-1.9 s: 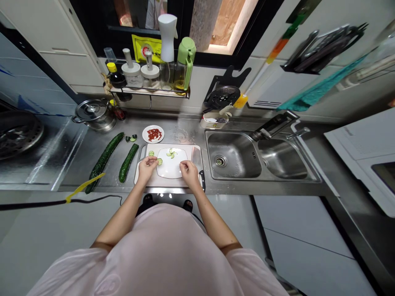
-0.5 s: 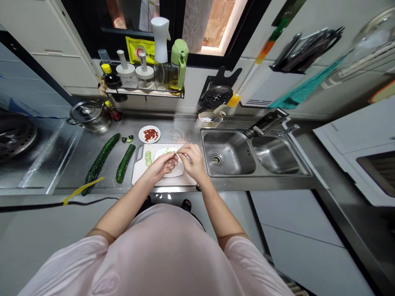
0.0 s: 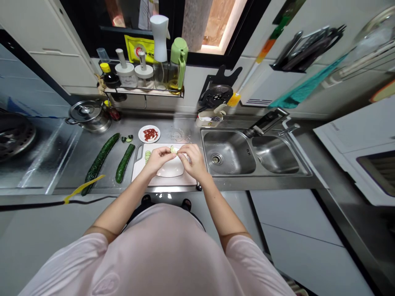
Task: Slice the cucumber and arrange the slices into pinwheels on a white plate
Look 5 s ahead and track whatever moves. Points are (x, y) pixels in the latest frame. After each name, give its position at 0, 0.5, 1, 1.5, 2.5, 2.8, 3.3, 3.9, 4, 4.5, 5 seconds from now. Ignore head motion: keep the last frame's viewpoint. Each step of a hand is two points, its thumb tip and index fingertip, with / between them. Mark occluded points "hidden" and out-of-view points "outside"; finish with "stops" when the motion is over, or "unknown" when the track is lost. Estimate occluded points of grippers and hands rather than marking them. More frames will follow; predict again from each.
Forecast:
thin cucumber slice: (173, 150) (174, 149) (177, 152) (176, 158) stops
right hand: (180, 154)/(177, 154) (179, 153)/(178, 155) (181, 155)/(180, 156) (180, 160)/(179, 161) stops

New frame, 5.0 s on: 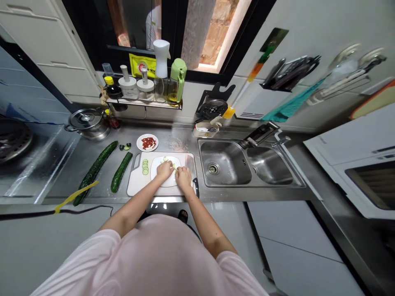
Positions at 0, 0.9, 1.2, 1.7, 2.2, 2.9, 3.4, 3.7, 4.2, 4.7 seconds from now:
thin cucumber slice: (145, 172) (145, 172) (145, 170) (151, 167) (163, 162) stops
left hand: (174, 168)/(172, 167) (145, 172)/(143, 172) (145, 173)/(143, 172) (151, 167)/(147, 167) (161, 160)/(160, 158) (157, 159)/(166, 172) (163, 162)/(163, 165) (165, 164)/(162, 161) stops
right hand: (178, 172)/(178, 171) (180, 175)/(178, 175) (181, 175)/(179, 175) (180, 172)/(178, 171) (167, 161)/(167, 157) (167, 162)/(166, 163) (168, 164)/(166, 164) (168, 164)/(167, 166) (167, 164)/(167, 169) (167, 165)/(167, 169)

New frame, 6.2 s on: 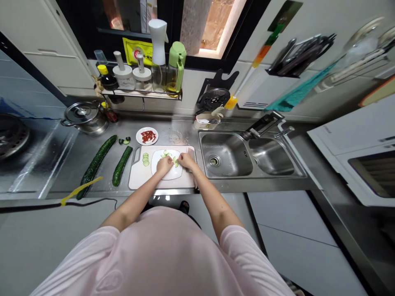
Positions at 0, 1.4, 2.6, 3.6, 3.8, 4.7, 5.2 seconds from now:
thin cucumber slice: (145, 161) (145, 161) (145, 161) (145, 161) (145, 161) (147, 161) (157, 157)
left hand: (172, 163)/(172, 162) (172, 166)/(177, 163) (174, 165)/(176, 164) (150, 166)/(150, 163) (145, 165)/(143, 163) (146, 163)/(145, 162) (155, 158)/(153, 157)
right hand: (178, 160)/(179, 161) (181, 160)/(181, 159) (181, 161)/(181, 160) (183, 170)/(181, 170) (182, 171)/(180, 170) (182, 171)/(179, 170) (171, 162)/(168, 159)

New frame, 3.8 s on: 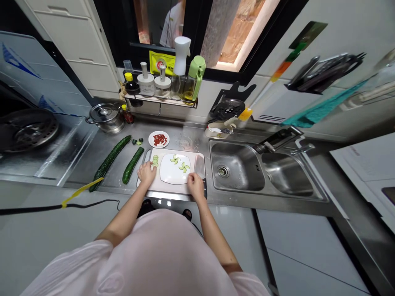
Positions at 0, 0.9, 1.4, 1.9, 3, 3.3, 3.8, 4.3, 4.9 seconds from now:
thin cucumber slice: (155, 164) (156, 163) (167, 161) (173, 161) (175, 158) (175, 158) (176, 161) (175, 175) (173, 175)
left hand: (154, 167)/(153, 164) (155, 165)/(154, 164) (165, 161)/(164, 160) (172, 164)/(170, 160) (176, 161)/(174, 159) (177, 162)/(174, 158) (177, 165)/(174, 160) (174, 173)/(173, 170) (171, 175)/(174, 174)
right hand: (190, 177)/(188, 176) (190, 177)/(187, 176) (180, 166)/(178, 164) (175, 164)/(174, 164) (179, 163)/(179, 164) (179, 163)/(179, 165) (179, 166)/(179, 168) (178, 177)/(177, 178) (177, 179)/(176, 177)

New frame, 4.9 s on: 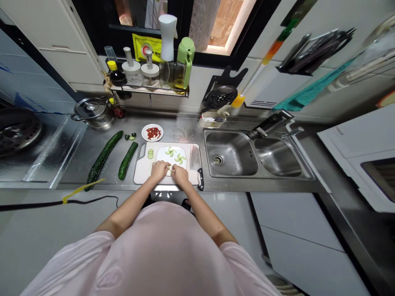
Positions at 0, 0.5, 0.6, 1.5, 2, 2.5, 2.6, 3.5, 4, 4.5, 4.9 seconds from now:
thin cucumber slice: (150, 155) (150, 155) (150, 155) (150, 155) (150, 155) (150, 155) (150, 155) (150, 155) (150, 155) (155, 154) (160, 153)
left hand: (168, 167)/(170, 166) (169, 168)/(170, 166) (169, 168)/(170, 166) (169, 168)/(171, 166) (169, 168)/(171, 165) (168, 168)/(170, 165) (169, 168)/(171, 165) (153, 160)/(153, 159) (150, 157)/(148, 156) unknown
right hand: (173, 171)/(173, 169) (172, 172)/(171, 171) (172, 172)/(171, 171) (172, 172)/(171, 172) (173, 172)/(171, 171) (172, 171)/(171, 171) (172, 171)/(171, 171) (172, 171)/(171, 172) (171, 172)/(171, 172) (172, 170)/(171, 169) (170, 152)/(168, 150)

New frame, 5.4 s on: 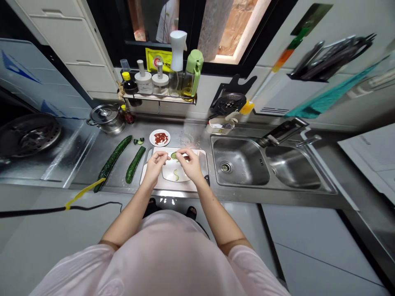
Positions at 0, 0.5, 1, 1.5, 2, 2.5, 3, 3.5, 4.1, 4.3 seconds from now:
thin cucumber slice: (174, 155) (177, 155) (179, 155) (176, 153) (175, 154) (175, 154) (178, 158) (176, 170) (175, 173) (176, 174)
left hand: (168, 155)/(168, 155) (172, 149)/(180, 164) (176, 152)/(177, 157) (179, 157)/(176, 158) (179, 157)/(176, 159) (179, 158)/(176, 159) (175, 159)/(173, 157) (174, 169)/(172, 168) (171, 175)/(172, 175) (173, 175)/(174, 175)
right hand: (177, 153)/(176, 155) (181, 153)/(179, 153) (182, 154)/(181, 155) (182, 155)/(181, 157) (181, 155)/(181, 159) (181, 156)/(181, 159) (181, 158)/(183, 160) (180, 169)/(181, 170) (179, 174)/(180, 175) (179, 174)/(180, 175)

